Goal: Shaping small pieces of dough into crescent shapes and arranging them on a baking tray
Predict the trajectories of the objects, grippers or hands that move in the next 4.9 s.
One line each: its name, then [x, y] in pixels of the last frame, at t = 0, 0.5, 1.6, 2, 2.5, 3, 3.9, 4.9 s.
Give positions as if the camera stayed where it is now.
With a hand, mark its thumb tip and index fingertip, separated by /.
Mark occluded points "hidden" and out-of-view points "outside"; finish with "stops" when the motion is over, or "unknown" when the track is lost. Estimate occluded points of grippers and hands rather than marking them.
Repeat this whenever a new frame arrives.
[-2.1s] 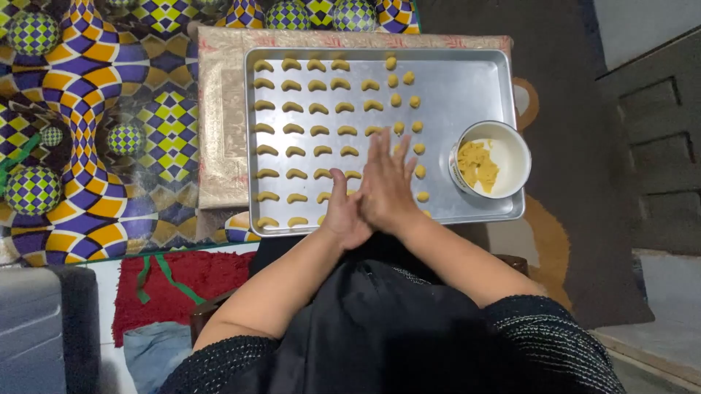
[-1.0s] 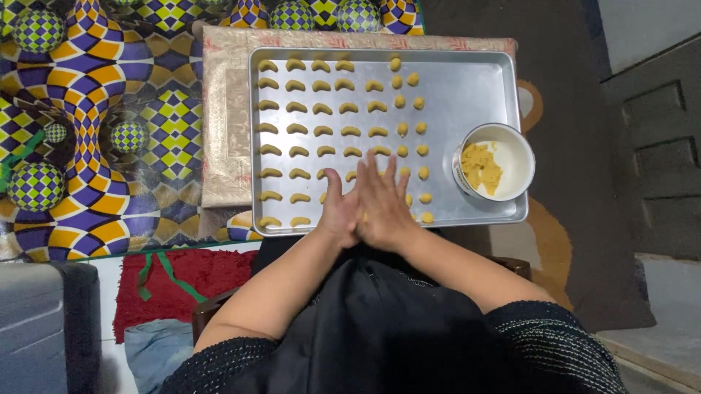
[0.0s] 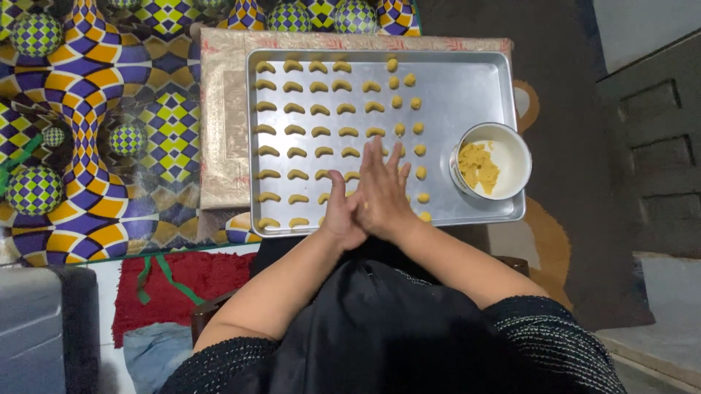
left hand: [323, 171]/[382, 174] [324, 160]/[379, 163] [323, 169]/[383, 172] [318, 167]/[384, 171] [328, 166]/[387, 175] [334, 166]/[371, 157] [307, 168]/[363, 159] [305, 166]/[357, 160]
right hand: [351, 197]/[367, 145] [338, 203]/[350, 153] [341, 223]/[359, 158] [352, 201]/[361, 154] [346, 195]/[374, 138] [333, 227]/[343, 168] [336, 249]/[348, 181] [334, 255]/[338, 181]

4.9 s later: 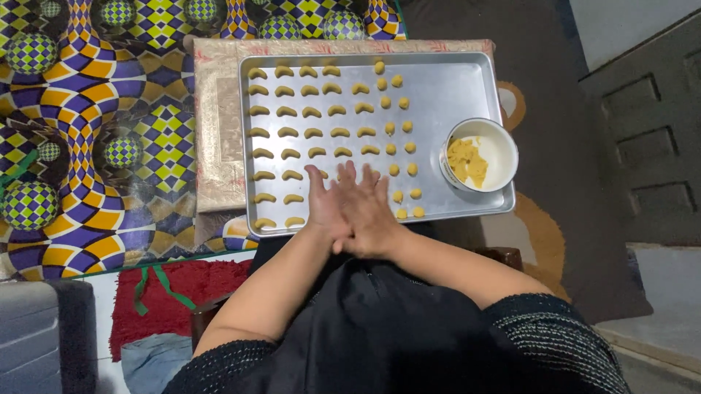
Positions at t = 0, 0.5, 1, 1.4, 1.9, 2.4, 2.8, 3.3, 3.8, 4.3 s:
small yellow dough piece: hidden hidden hidden hidden [356, 194] [361, 170] [369, 151] [367, 75] [364, 66] [358, 70]
left hand: [299, 165]/[350, 159] [311, 181]/[352, 154] [312, 167]/[352, 156] [314, 158]/[364, 145] [306, 167]/[363, 156] [312, 151]/[362, 144] [355, 119]/[356, 122] [328, 112]/[329, 114] [330, 127]/[331, 126] [329, 127]/[330, 126]
right hand: [330, 251]/[332, 179] [357, 175]/[379, 128] [334, 257]/[341, 175] [339, 210]/[348, 161] [359, 192]/[378, 128] [360, 184]/[361, 166] [365, 163]/[364, 159] [376, 85]/[376, 76] [366, 84]/[367, 69] [390, 67]/[388, 59]

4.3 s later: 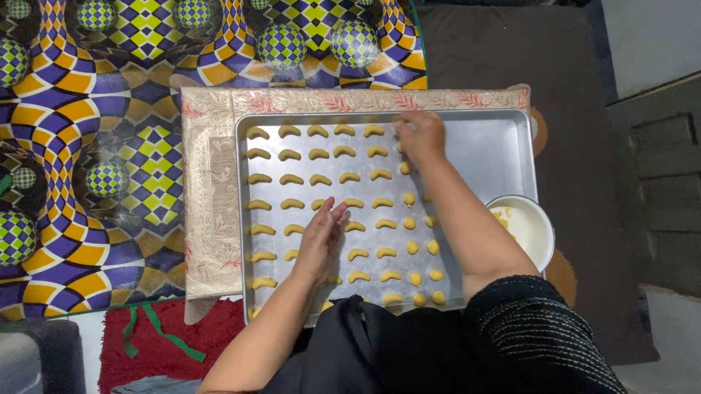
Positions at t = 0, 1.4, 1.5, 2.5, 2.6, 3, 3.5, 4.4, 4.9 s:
left hand: [328, 212]/[330, 199] [290, 301]/[352, 289] [314, 309]/[353, 339] [325, 308]/[370, 341] [323, 299]/[368, 303] [339, 287]/[393, 288] [327, 307]/[395, 279] [365, 278]/[401, 256] [319, 278]/[386, 259]
right hand: [399, 125]/[398, 118] [342, 312]/[356, 254] [334, 323]/[371, 250] [357, 338]/[399, 249] [334, 334]/[362, 266] outside/[351, 336] [371, 310]/[393, 262] [348, 345]/[378, 324] [346, 360]/[361, 273]

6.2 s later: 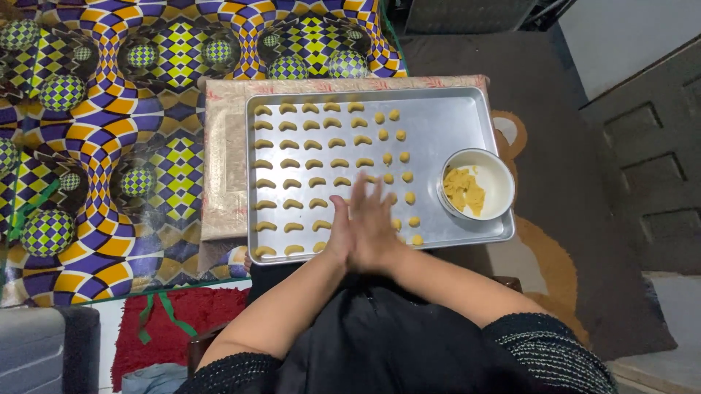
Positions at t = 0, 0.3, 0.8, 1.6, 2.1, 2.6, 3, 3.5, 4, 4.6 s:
small yellow dough piece: hidden hidden hidden hidden hidden [349, 219] [355, 227] [362, 214] [388, 129] [382, 97]
left hand: [324, 178]/[378, 178] [322, 196]/[371, 191] [309, 195]/[359, 184] [307, 200]/[357, 181] [309, 199]/[357, 182] [302, 194]/[351, 182] [333, 179]/[339, 174] [358, 181]/[360, 180] [350, 161]/[350, 167] [356, 144]/[354, 149]
right hand: [343, 243]/[356, 183] [359, 197]/[378, 158] [334, 287]/[338, 205] [341, 213]/[369, 164] [347, 202]/[377, 160] [356, 228]/[361, 196] [358, 232]/[355, 220] [363, 219]/[363, 215] [390, 137]/[393, 130] [384, 106]/[387, 99]

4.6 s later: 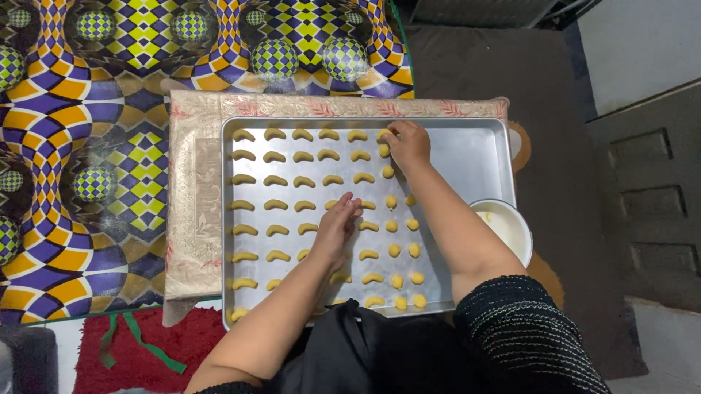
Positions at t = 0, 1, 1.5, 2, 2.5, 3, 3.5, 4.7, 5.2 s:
small yellow dough piece: [384, 151] [383, 151] [340, 250] [347, 277] [353, 305] hidden hidden hidden hidden
left hand: [351, 198]/[348, 193] [344, 206]/[345, 199] [322, 204]/[350, 198] [326, 254]/[368, 220] [308, 249]/[373, 244] [313, 256]/[341, 243] [326, 262]/[391, 264] [311, 267]/[380, 260] [313, 261]/[359, 261]
right hand: [385, 137]/[388, 129] [376, 154]/[384, 147] [336, 244]/[350, 192] [335, 266]/[362, 223] [341, 290]/[364, 239] outside/[330, 292] [335, 274]/[374, 230] [354, 281]/[377, 228] [310, 393]/[326, 295]

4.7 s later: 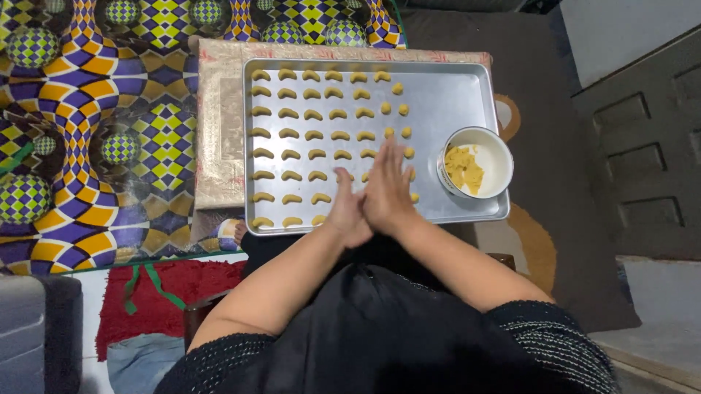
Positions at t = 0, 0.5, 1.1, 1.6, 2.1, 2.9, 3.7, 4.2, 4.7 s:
left hand: [329, 171]/[388, 174] [331, 169]/[371, 170] [330, 164]/[380, 169] [324, 165]/[389, 174] [338, 169]/[376, 165] [317, 163]/[371, 157] [322, 176]/[367, 156] [318, 164]/[369, 150] [313, 167]/[370, 159]
right hand: [365, 197]/[386, 145] [331, 276]/[344, 185] [350, 202]/[364, 157] [360, 210]/[376, 155] [342, 216]/[364, 162] [338, 245]/[361, 171] [358, 201]/[398, 134] [341, 233]/[367, 158] [398, 186]/[377, 131]

